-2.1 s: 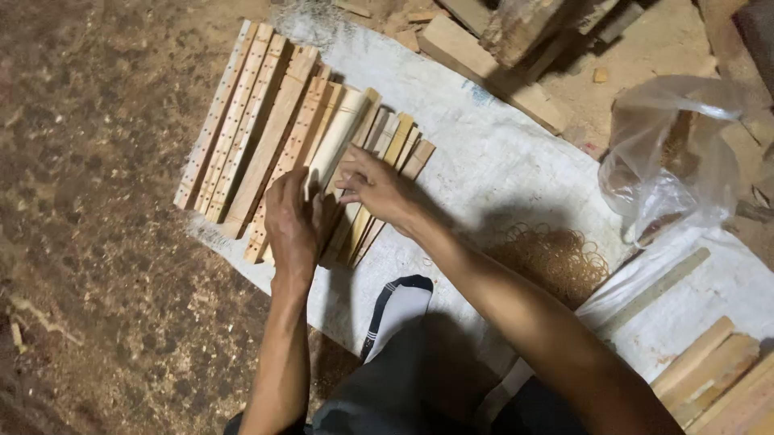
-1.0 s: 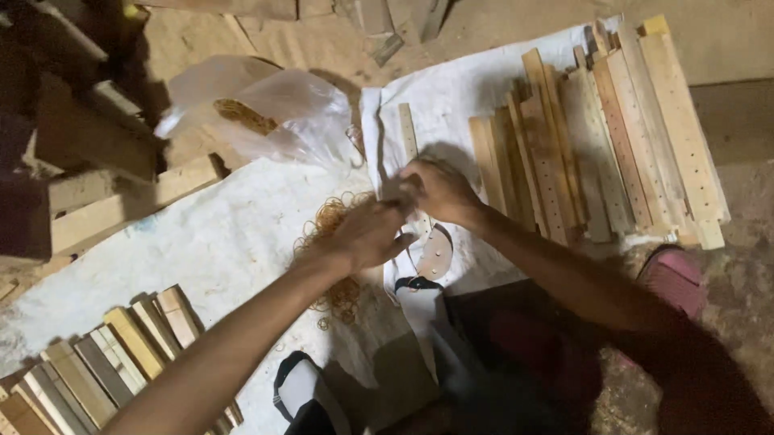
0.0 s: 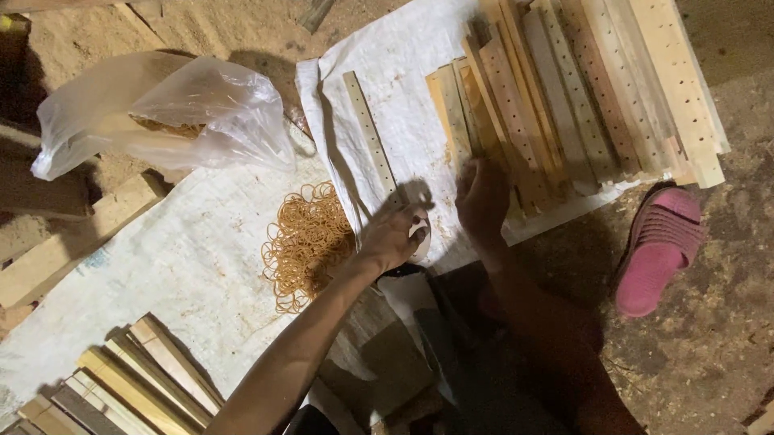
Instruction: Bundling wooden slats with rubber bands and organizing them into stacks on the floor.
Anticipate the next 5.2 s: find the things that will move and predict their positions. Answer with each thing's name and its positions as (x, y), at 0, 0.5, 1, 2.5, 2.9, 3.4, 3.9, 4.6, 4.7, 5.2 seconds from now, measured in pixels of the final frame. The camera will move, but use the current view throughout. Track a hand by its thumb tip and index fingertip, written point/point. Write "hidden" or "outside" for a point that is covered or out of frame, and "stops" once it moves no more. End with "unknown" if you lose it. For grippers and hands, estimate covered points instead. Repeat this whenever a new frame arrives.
pale wooden slat: (458, 127) (401, 134) (445, 145) (393, 155) (377, 162) (337, 178) (259, 300) (186, 338) (180, 339) (226, 324)
yellow-orange wooden slat: (441, 118) (441, 118) (441, 118) (443, 155) (391, 161) (350, 173) (303, 286) (246, 309) (239, 310) (274, 300)
left hand: (432, 225)/(431, 211) (410, 201)/(408, 186) (391, 200)/(395, 183) (377, 194)/(389, 196) (386, 199)/(380, 188) (357, 224)/(353, 203) (307, 334)/(300, 306) (243, 316)/(244, 319) (239, 318)/(239, 328) (269, 314)/(271, 306)
right hand: (459, 179)/(471, 166) (421, 194)/(430, 174) (425, 172)/(431, 147) (436, 190)/(448, 177) (390, 211)/(396, 178) (363, 238)/(370, 193) (280, 265)/(278, 209) (266, 279)/(259, 263) (312, 274)/(304, 269) (303, 265)/(302, 257)

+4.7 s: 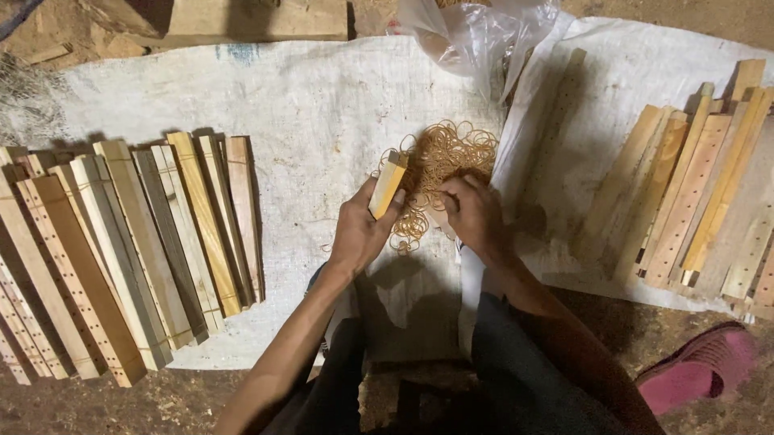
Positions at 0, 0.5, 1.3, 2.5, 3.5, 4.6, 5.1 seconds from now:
pale wooden slat: (382, 185) (402, 197) (377, 238) (398, 232) (416, 231) (408, 213) (411, 238)
yellow-orange wooden slat: (391, 190) (411, 201) (382, 246) (383, 232) (416, 223) (408, 201) (408, 230)
tan rubber band: hidden (469, 192) (439, 198) (410, 216) (474, 226) (335, 194) hidden
left hand: (410, 199)/(395, 208) (418, 212)/(414, 206) (411, 228)/(405, 212) (418, 228)/(417, 231) (430, 232)/(425, 221) (350, 192)/(389, 236) (423, 241)/(423, 208)
right hand: (444, 201)/(444, 191) (450, 187)/(453, 180) (442, 207)/(445, 207) (425, 235)/(435, 235) (451, 235)/(461, 188) (466, 226)/(482, 190) (426, 232)/(447, 188)

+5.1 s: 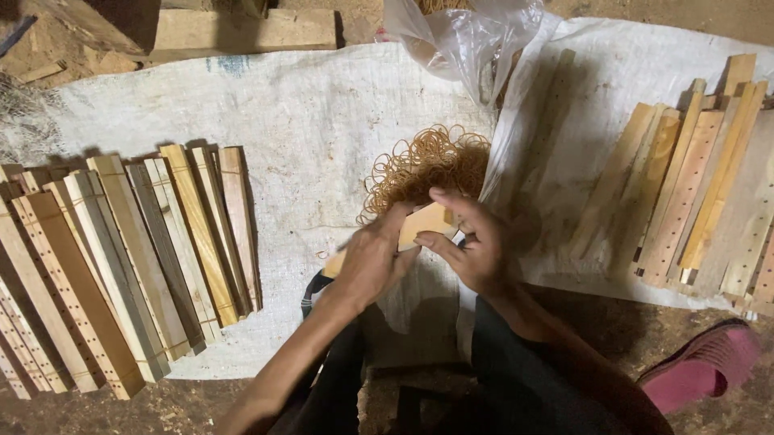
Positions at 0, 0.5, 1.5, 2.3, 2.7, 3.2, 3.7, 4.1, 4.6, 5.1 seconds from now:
pale wooden slat: (399, 244) (421, 239) (331, 203) (410, 237) (389, 226) (432, 230) (417, 249) (407, 229) (166, 251) (18, 299)
yellow-orange wooden slat: (395, 236) (421, 227) (327, 213) (406, 228) (375, 226) (427, 217) (406, 241) (399, 219) (154, 247) (7, 306)
tan rubber band: hidden hidden (444, 201) (439, 205) (402, 223) (466, 204) (441, 225) hidden hidden hidden
left hand: (412, 247)/(411, 214) (426, 244)/(422, 227) (296, 162)/(306, 176) (418, 240)/(416, 223) (407, 203)/(404, 217) (427, 237)/(423, 216) (424, 249)/(423, 226) (393, 259)/(379, 232) (175, 332)/(166, 320) (77, 360)/(31, 354)
right hand: (413, 238)/(433, 194) (428, 223)/(437, 185) (439, 196)/(441, 197) (450, 224)/(453, 224) (436, 258)/(447, 264) (468, 213)/(473, 164) (445, 239)/(444, 195) (410, 214)/(404, 197) (135, 205)/(165, 203) (27, 299)/(34, 266)

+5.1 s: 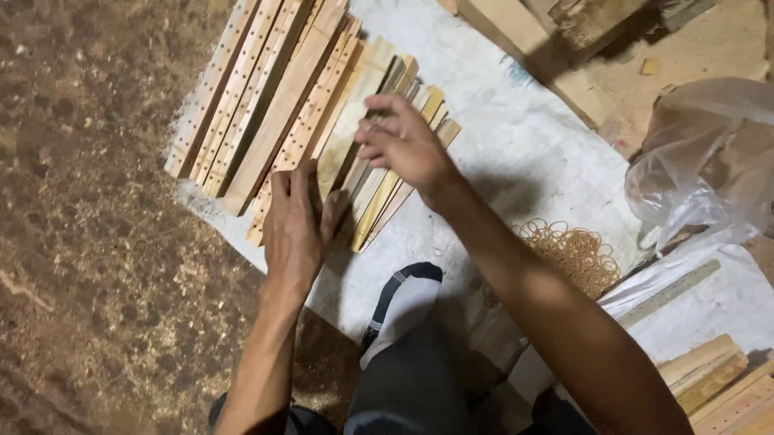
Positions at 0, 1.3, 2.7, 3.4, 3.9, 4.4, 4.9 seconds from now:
pale wooden slat: (352, 118) hidden hidden hidden hidden hidden (505, 203)
light wooden slat with holes: (677, 391) (677, 391) (636, 319) (620, 339) (628, 315) (605, 282) (533, 304)
yellow wooden slat with holes: (729, 427) (729, 427) (729, 427) (720, 426) (714, 383) (723, 345) (639, 357)
left hand: (336, 194)/(316, 161) (683, 413)/(689, 397) outside/(759, 419) outside outside/(748, 419) outside/(752, 407) (635, 377)/(636, 361)
right hand: (364, 127)/(371, 104) (690, 389)/(662, 383) (722, 425)/(727, 417) outside outside/(734, 426) (713, 410)/(735, 390) (729, 380)/(770, 358)

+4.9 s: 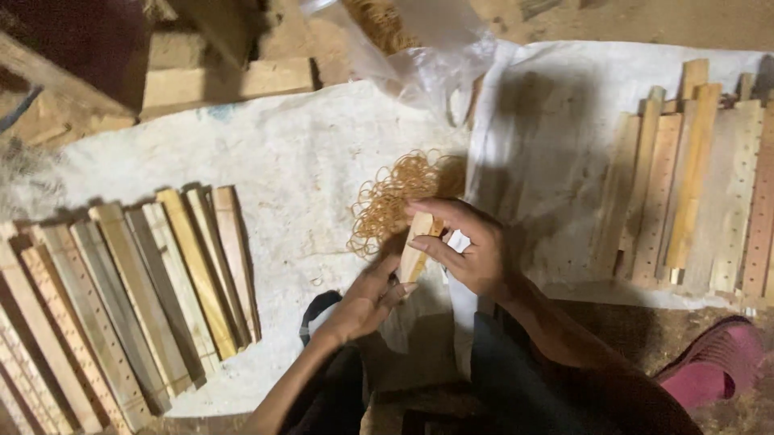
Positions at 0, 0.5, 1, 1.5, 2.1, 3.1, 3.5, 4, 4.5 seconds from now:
light wooden slat with holes: (412, 245) (393, 246) (362, 232) (378, 236) (393, 243) (403, 242) (383, 235) (351, 240) (406, 263)
yellow wooden slat with holes: (426, 250) (393, 245) (361, 239) (380, 242) (391, 255) (404, 250) (385, 235) (342, 230) (397, 252)
tan rubber band: hidden hidden hidden (431, 222) (401, 236) (419, 248) (385, 245) (258, 231) hidden
left hand: (408, 282)/(409, 264) (401, 270)/(392, 228) (371, 247)/(368, 233) (386, 257)/(379, 254) (393, 271)/(390, 256) (407, 261)/(399, 247) (403, 253)/(396, 245) (280, 222)/(310, 222) (408, 278)/(403, 239)
right hand: (408, 245)/(413, 201) (370, 250)/(373, 214) (434, 223)/(435, 215) (431, 220)/(433, 219) (406, 244)/(407, 251) (399, 261)/(403, 207) (400, 265)/(409, 207) (426, 251)/(429, 216) (407, 262)/(412, 223)

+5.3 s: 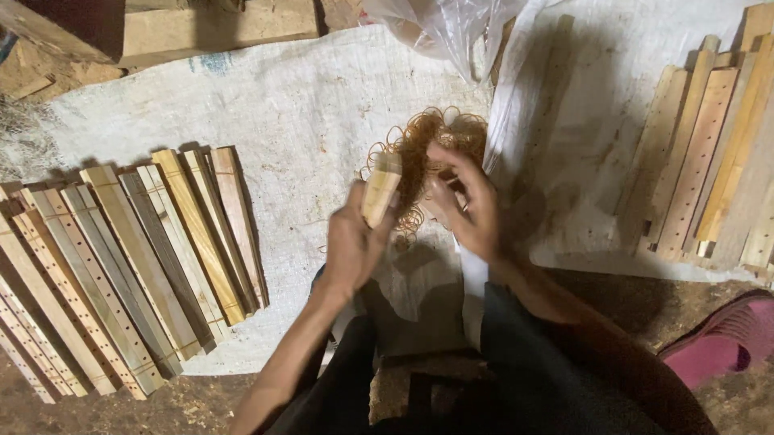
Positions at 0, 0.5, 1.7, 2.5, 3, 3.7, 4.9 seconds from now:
light wooden slat with holes: (375, 193) (369, 208) (400, 227) (370, 211) (403, 240) (405, 242) (184, 242)
yellow wooden slat with holes: (385, 195) (357, 206) (395, 218) (358, 212) (401, 230) (399, 235) (175, 240)
tan rubber band: hidden hidden (420, 200) (392, 204) (447, 229) (416, 220) (137, 166)
left hand: (394, 211)/(387, 201) (394, 210)/(383, 212) (404, 232)/(400, 220) (392, 194)/(391, 187) (424, 228)/(419, 222) (425, 236)/(416, 226) (210, 334)/(178, 294)
right hand: (429, 189)/(432, 152) (443, 198)/(447, 197) (427, 225)/(430, 230) (466, 236)/(444, 236) (424, 246)/(432, 176) (408, 239)/(411, 208) (169, 204)/(170, 175)

